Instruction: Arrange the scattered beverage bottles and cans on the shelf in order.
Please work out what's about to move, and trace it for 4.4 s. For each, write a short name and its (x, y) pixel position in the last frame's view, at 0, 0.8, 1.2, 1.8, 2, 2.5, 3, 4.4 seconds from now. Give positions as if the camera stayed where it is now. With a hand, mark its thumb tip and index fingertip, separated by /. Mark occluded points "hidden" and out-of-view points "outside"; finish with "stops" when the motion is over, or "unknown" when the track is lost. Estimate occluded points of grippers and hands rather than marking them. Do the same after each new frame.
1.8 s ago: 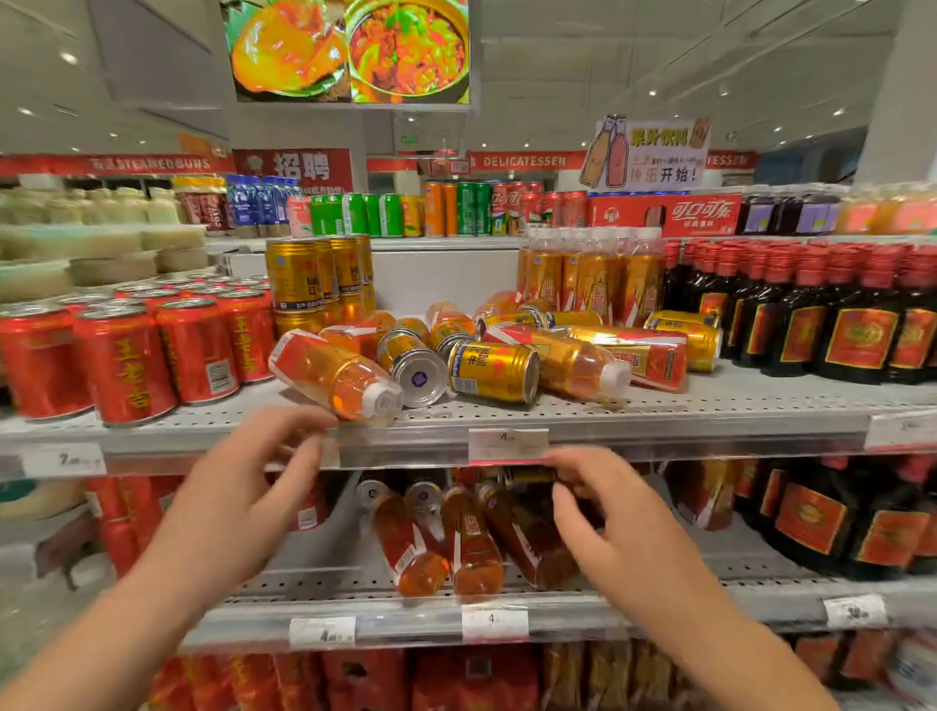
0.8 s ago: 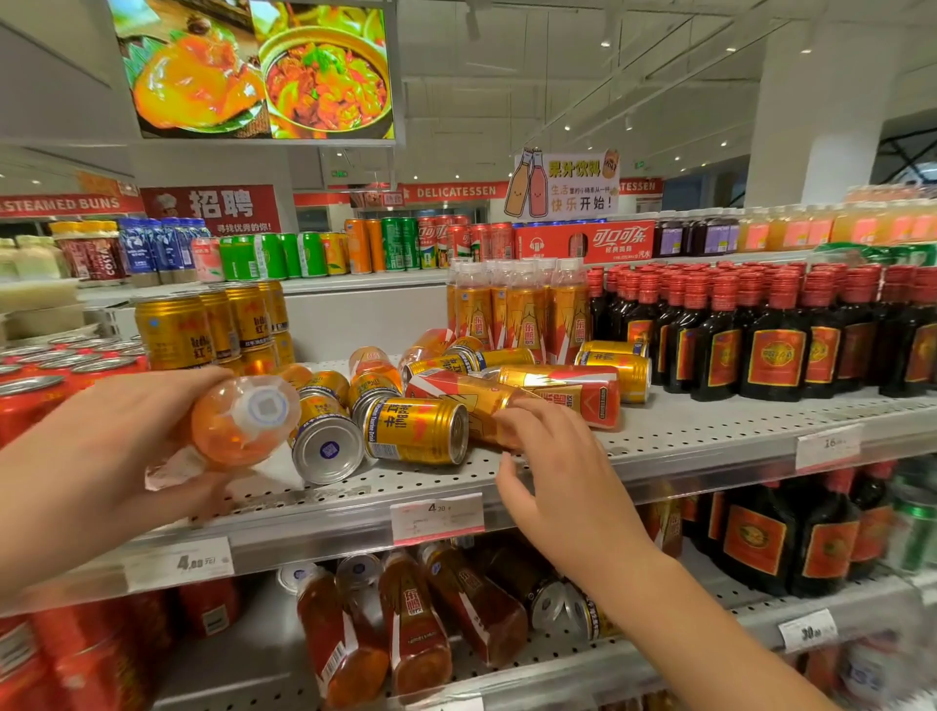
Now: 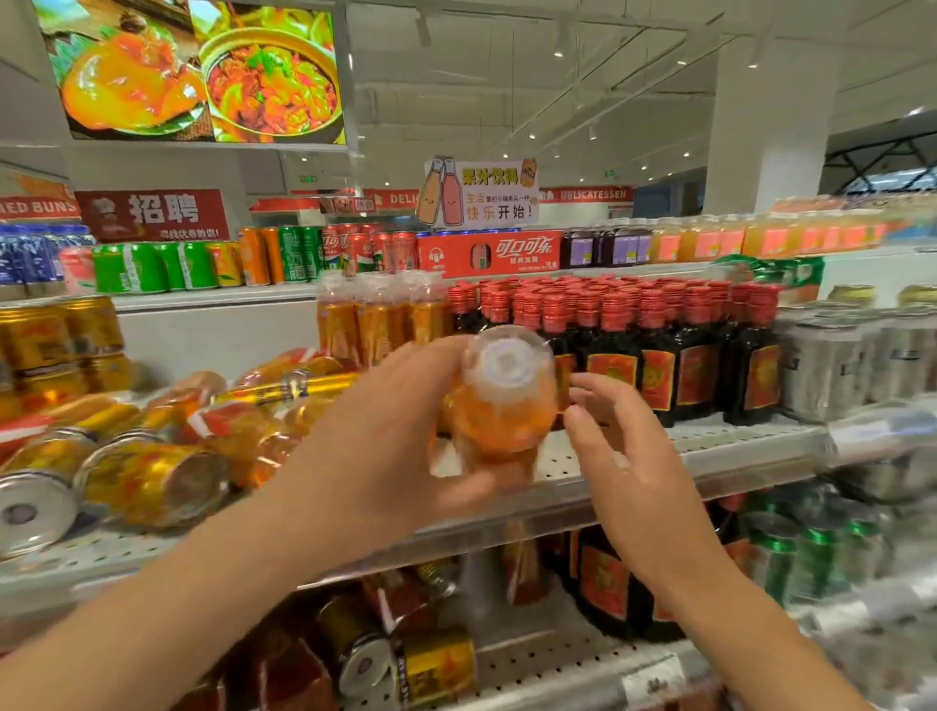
amber drink bottle with red and gold label: (498, 403) (499, 439) (486, 432) (466, 436) stops
gold Red Bull can: (408, 385) (408, 385) (408, 385) (410, 386) (411, 386) (414, 387) (374, 356) outside
gold Red Bull can: (463, 386) (463, 386) (463, 386) (463, 386) (463, 386) (467, 391) (458, 387) outside
left hand: (533, 482)/(511, 358) (487, 466)/(433, 423) (467, 441)/(421, 417) (480, 391)/(441, 363) (477, 395)/(441, 368) (427, 363)/(399, 330) (378, 332)/(354, 303) outside
right hand: (575, 415)/(568, 375) (532, 468)/(513, 389) (512, 418)/(495, 383) (489, 373)/(467, 371) (473, 366)/(457, 350) (446, 378)/(450, 343) (443, 411)/(459, 366) outside

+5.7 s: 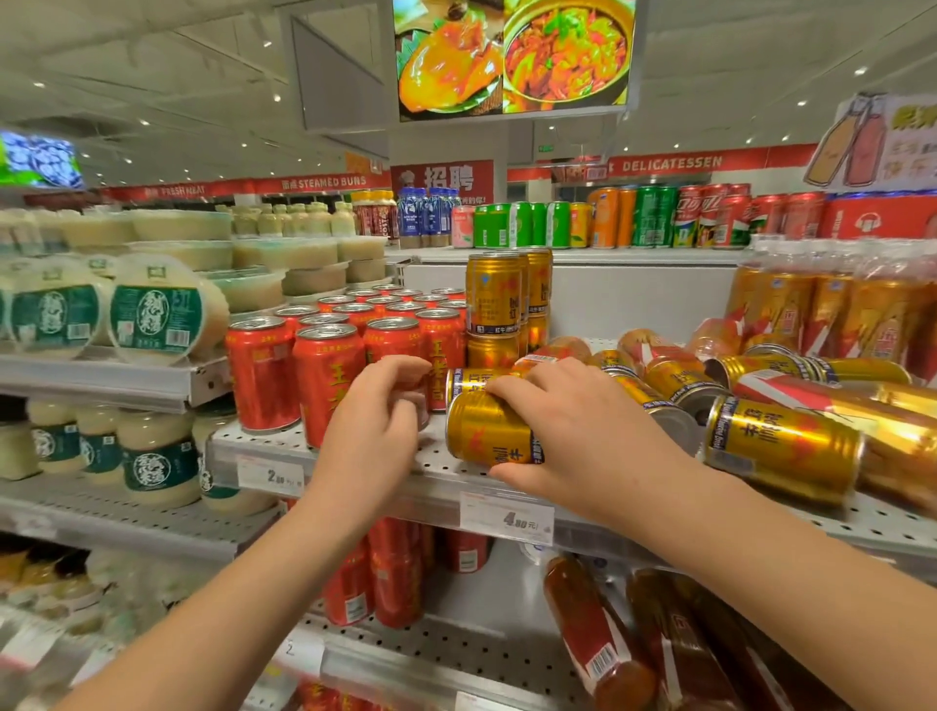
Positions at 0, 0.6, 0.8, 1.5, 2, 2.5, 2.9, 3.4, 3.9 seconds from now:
gold Red Bull can: (495, 430) (469, 427) (474, 428) stops
left hand: (403, 399)/(434, 367) (461, 450)/(433, 381) (467, 463)/(431, 384) outside outside outside outside outside outside/(890, 404)
right hand: (481, 462)/(487, 382) (461, 460)/(471, 363) (504, 473)/(512, 379) outside outside outside outside outside outside

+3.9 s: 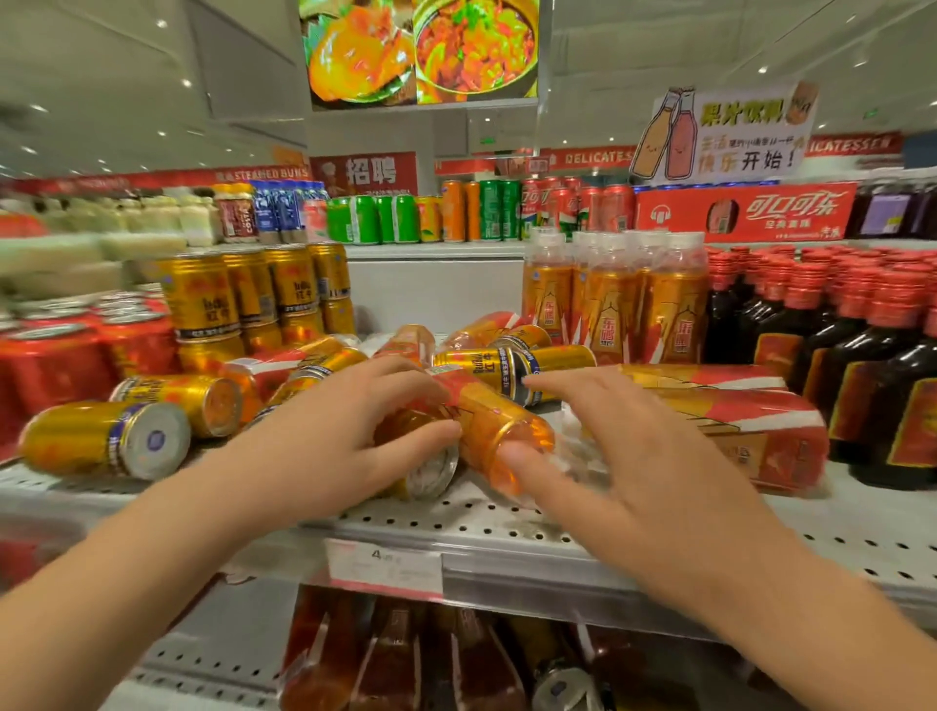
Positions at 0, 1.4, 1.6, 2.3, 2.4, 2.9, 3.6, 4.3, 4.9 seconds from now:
amber drink bottle with red and gold label: (493, 425) (736, 483) (746, 483) (596, 459) stops
gold Red Bull can: (476, 368) (476, 368) (476, 368) (476, 368) (475, 375) (489, 370) (304, 278) (368, 315) (471, 346)
gold Red Bull can: (556, 367) (556, 367) (556, 367) (556, 367) (543, 374) (549, 374) (444, 343) (478, 370) (489, 399)
left hand: (463, 425)/(470, 399) (704, 522)/(675, 419) (712, 536)/(672, 404) (473, 365)/(475, 320) (480, 375)/(481, 328) (498, 393)/(490, 356) (327, 308)/(293, 291) (370, 342)/(384, 288) (441, 367)/(488, 320)
right hand: (510, 452)/(518, 375) (883, 555)/(836, 441) (880, 558)/(840, 436) (538, 345)/(545, 303) (517, 351)/(539, 305) (510, 382)/(550, 342) (414, 341)/(434, 294) (439, 376)/(453, 334) (438, 404)/(481, 342)

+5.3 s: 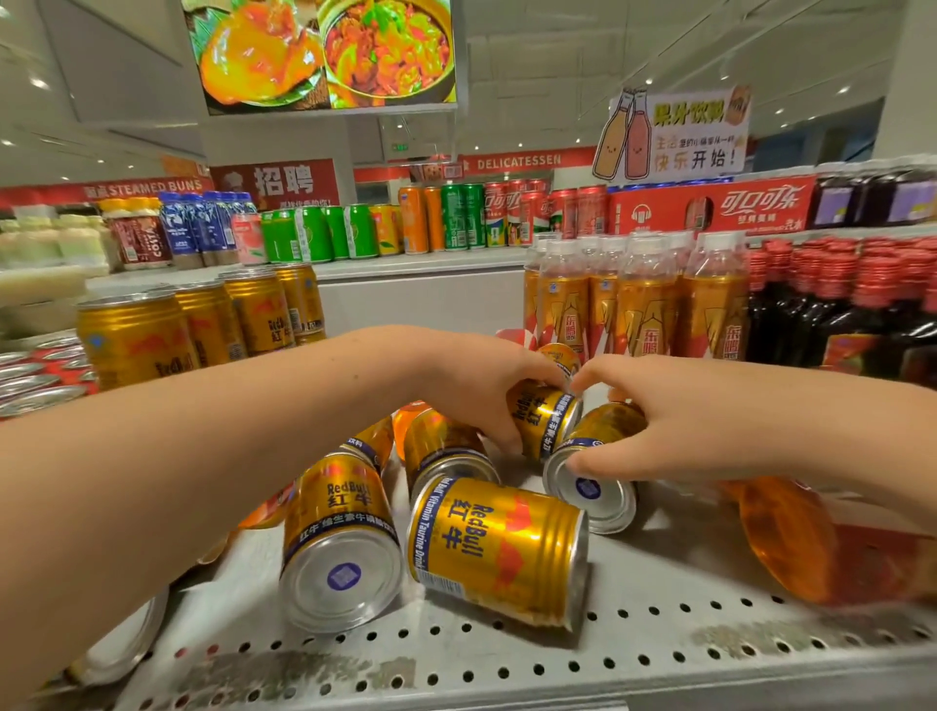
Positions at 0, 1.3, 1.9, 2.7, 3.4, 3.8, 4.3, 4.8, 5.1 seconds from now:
amber drink bottle with red and gold label: (275, 506) (268, 447) (424, 343) (671, 365) (653, 360) (651, 356) (625, 372) (607, 390) (602, 387)
gold Red Bull can: (542, 419) (512, 427) (518, 407) stops
gold Red Bull can: (558, 359) (558, 359) (558, 359) (558, 359) (558, 359) (555, 363) (536, 362) (531, 365) (527, 364)
left hand: (525, 450)/(572, 388) (320, 435)/(305, 388) (451, 314)/(433, 283) (647, 303)/(634, 325) (545, 324)/(534, 319) (586, 397)/(571, 339) (545, 379)/(530, 343) (547, 375)/(525, 343) (551, 381)/(515, 340)
right hand: (560, 462)/(560, 380) (500, 418)/(497, 382) (549, 369)/(554, 326) (635, 380)/(627, 336) (609, 383)/(613, 334) (606, 382)/(585, 321) (585, 393)/(564, 338) (580, 405)/(553, 360) (601, 437)/(551, 366)

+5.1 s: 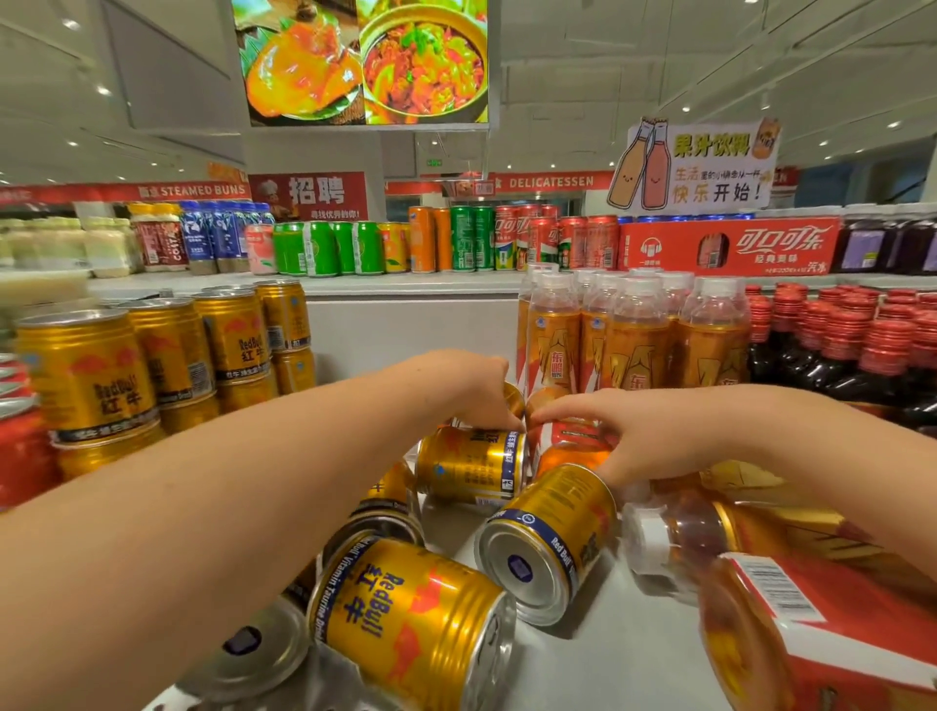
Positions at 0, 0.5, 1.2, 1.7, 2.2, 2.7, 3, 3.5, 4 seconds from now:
amber drink bottle with red and gold label: (571, 440) (569, 466) stops
amber drink bottle with red and gold label: (314, 461) (314, 461) (314, 461) (321, 445) (340, 435) (355, 420) (353, 416) (360, 415) (360, 428)
gold Red Bull can: (471, 465) (471, 465) (471, 465) (471, 465) (471, 465) (471, 465) (471, 465) (480, 426) (483, 424)
gold Red Bull can: (507, 402) (512, 400) (237, 400) (203, 410) (258, 389) (294, 409) (286, 416) (278, 432) (278, 432)
left hand: (527, 423)/(498, 375) (519, 393)/(489, 383) (253, 386)/(218, 372) (223, 393)/(200, 349) (283, 376)/(262, 351) (312, 403)/(298, 380) (309, 415)/(285, 391) (356, 364)/(325, 367) (410, 397)/(368, 382)
right hand: (565, 495)/(523, 410) (559, 404)/(531, 361) (425, 409)/(405, 376) (308, 477)/(320, 388) (311, 449)/(334, 392) (340, 445)/(349, 386) (363, 441)/(367, 376) (448, 403)/(456, 379) (456, 415)/(460, 387)

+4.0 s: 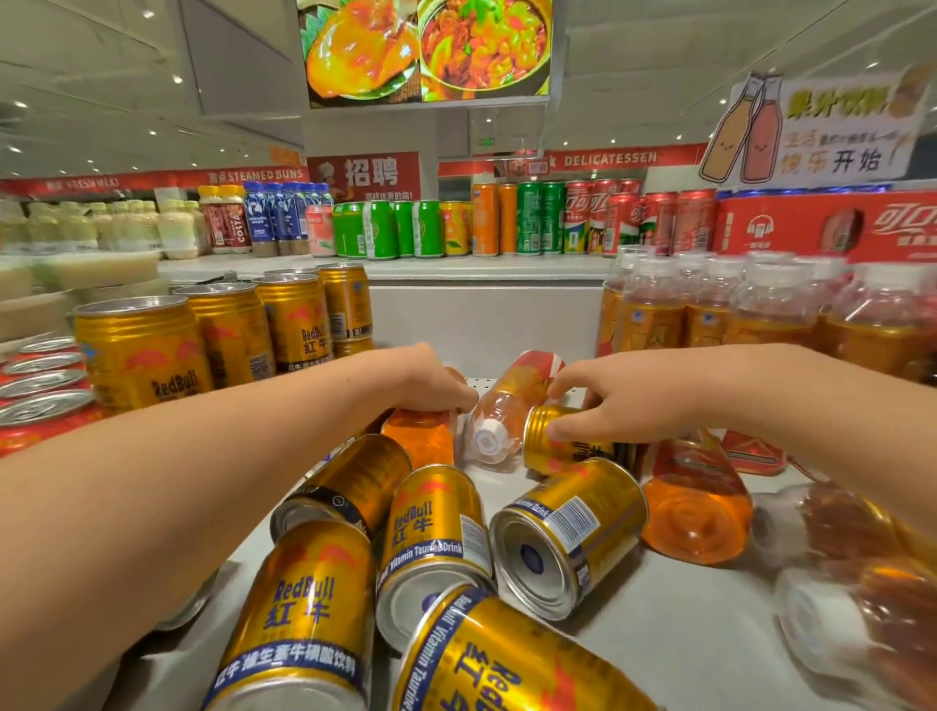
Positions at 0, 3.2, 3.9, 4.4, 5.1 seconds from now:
amber drink bottle with red and gold label: (425, 428) (806, 355) (781, 696) outside outside
gold Red Bull can: (578, 441) (540, 444) stops
left hand: (480, 397)/(432, 377) outside unknown
right hand: (540, 426)/(539, 389) (865, 271)/(796, 329) (804, 693)/(700, 616) (832, 492)/(804, 562) outside/(865, 477)

